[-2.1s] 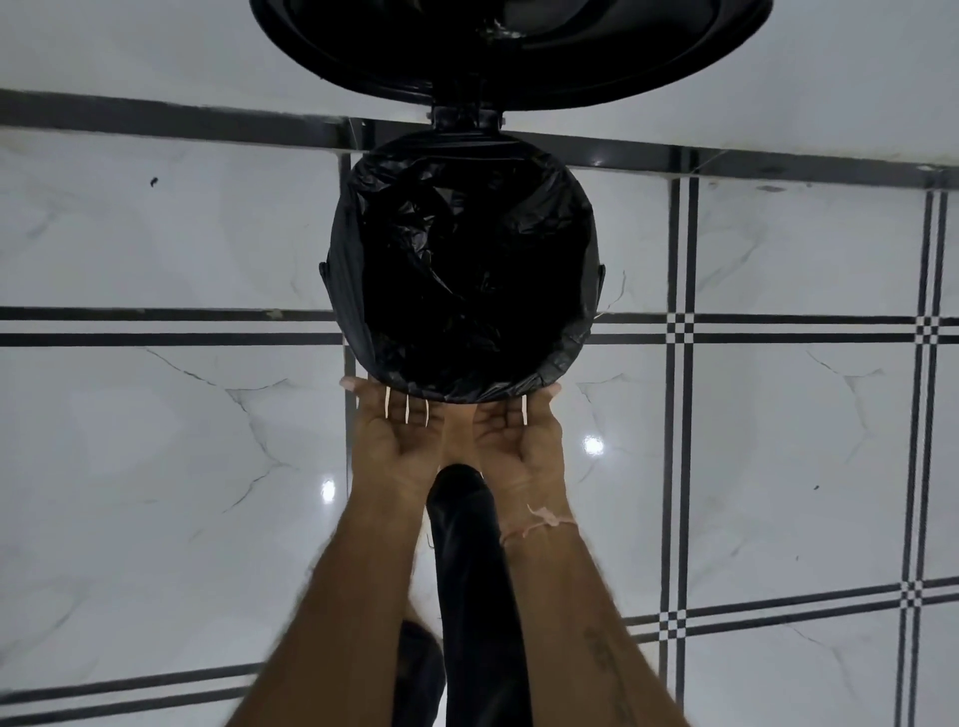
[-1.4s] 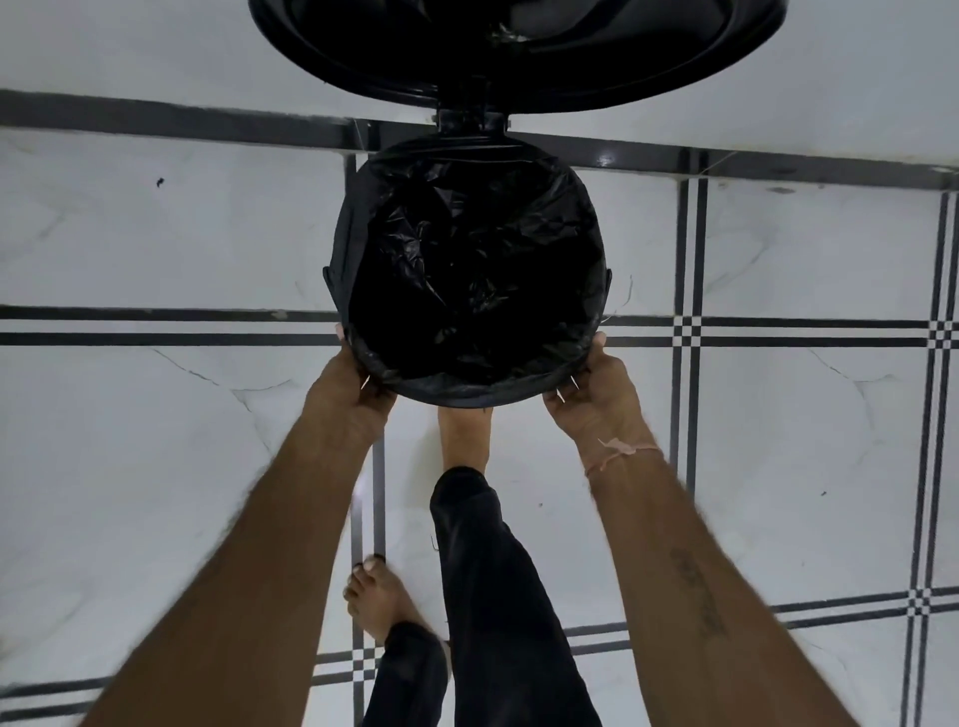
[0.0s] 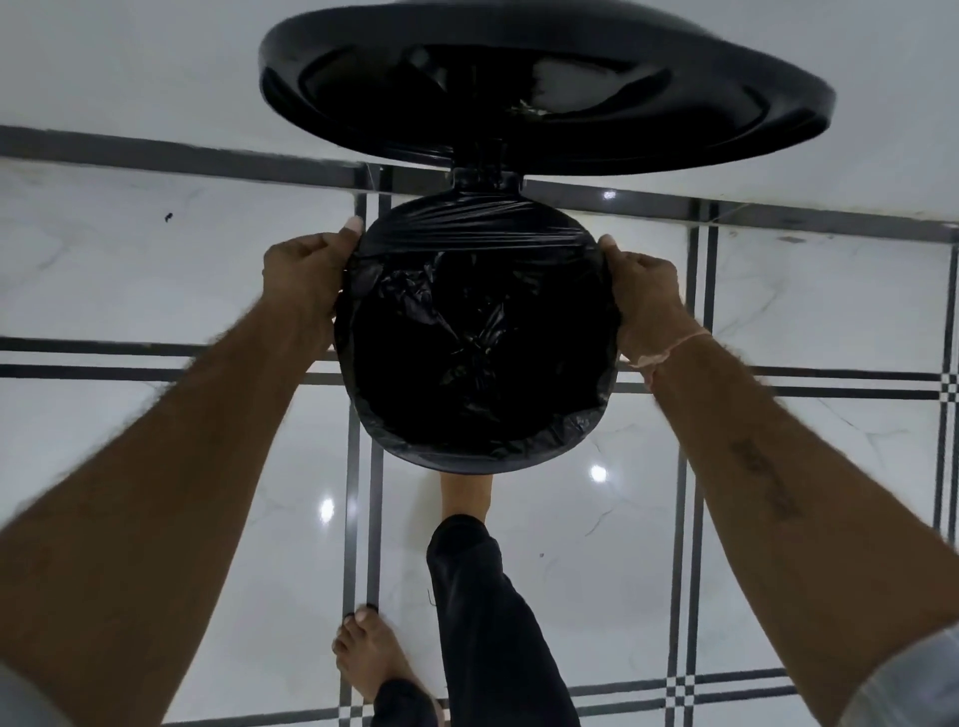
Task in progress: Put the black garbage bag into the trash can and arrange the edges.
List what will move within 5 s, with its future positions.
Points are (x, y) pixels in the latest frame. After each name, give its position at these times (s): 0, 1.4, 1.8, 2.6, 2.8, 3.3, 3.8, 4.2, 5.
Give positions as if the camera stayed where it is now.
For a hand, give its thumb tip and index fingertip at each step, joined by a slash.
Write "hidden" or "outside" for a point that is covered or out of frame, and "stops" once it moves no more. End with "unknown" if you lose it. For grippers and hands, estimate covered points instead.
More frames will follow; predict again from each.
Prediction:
left hand: (365, 211)/(368, 250) (389, 177)/(393, 214) (390, 195)/(388, 227) (376, 184)/(395, 226) (379, 211)/(376, 246) (377, 205)/(381, 242) (364, 205)/(359, 245) (360, 221)/(381, 248) (353, 241)/(384, 273)
right hand: (598, 237)/(592, 273) (548, 202)/(547, 215) (563, 212)/(562, 234) (566, 202)/(555, 236) (573, 224)/(569, 244) (562, 212)/(562, 232) (577, 231)/(575, 253) (592, 230)/(576, 261) (448, 290)/(451, 282)

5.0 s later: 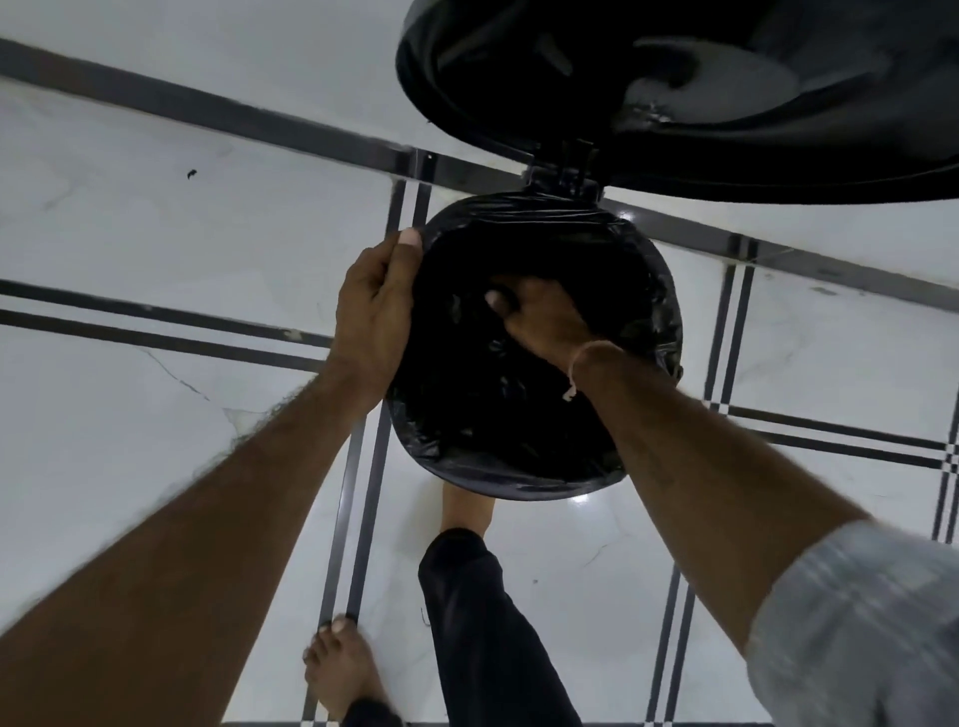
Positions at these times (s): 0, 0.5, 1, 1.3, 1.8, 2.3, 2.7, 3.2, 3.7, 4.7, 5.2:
left hand: (413, 228)/(438, 268) (408, 234)/(427, 281) (405, 231)/(409, 289) (403, 233)/(407, 290) (405, 232)/(405, 291) (401, 230)/(408, 286) (403, 231)/(408, 296) (480, 172)/(477, 220) (458, 189)/(443, 238) (380, 272)/(411, 309) (381, 306)/(390, 355)
right hand: (490, 295)/(491, 287) (438, 302)/(447, 299) (532, 318)/(545, 319) (399, 379)/(418, 376) (454, 396)/(479, 414) (484, 291)/(494, 277) (549, 298)/(556, 275) (635, 212)/(623, 250) (637, 208)/(635, 272) (685, 302)/(629, 320) (672, 384)/(637, 408)

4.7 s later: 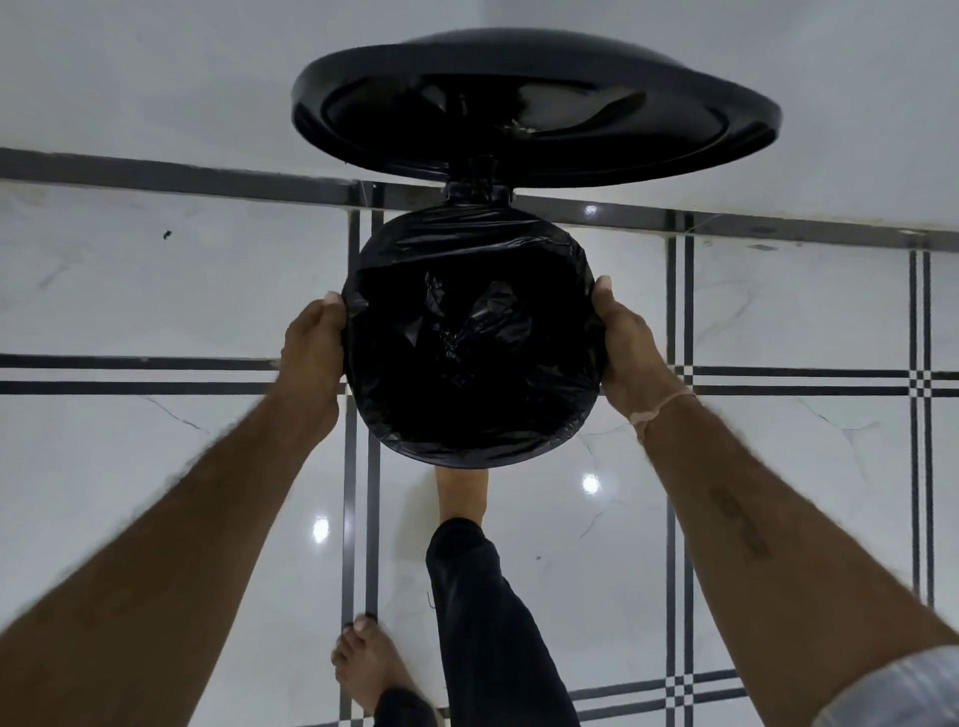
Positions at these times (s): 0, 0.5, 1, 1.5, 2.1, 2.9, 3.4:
black garbage bag: (472, 337) (472, 337) (471, 336) (471, 336) (471, 338) (500, 362) (500, 362)
black trash can lid: (535, 108) (535, 108) (535, 108) (535, 108) (535, 108) (535, 108) (522, 199)
left hand: (333, 291)/(363, 317) (337, 318)/(352, 359) (354, 372)/(365, 377) (356, 417)/(398, 409) (406, 432)/(430, 426) (301, 178)/(286, 224) (391, 151)/(356, 160)
right hand: (600, 275)/(559, 298) (601, 347)/(576, 373) (597, 376)/(562, 380) (575, 424)/(537, 423) (542, 431)/(518, 425) (749, 216)/(722, 238) (698, 176)/(676, 184)

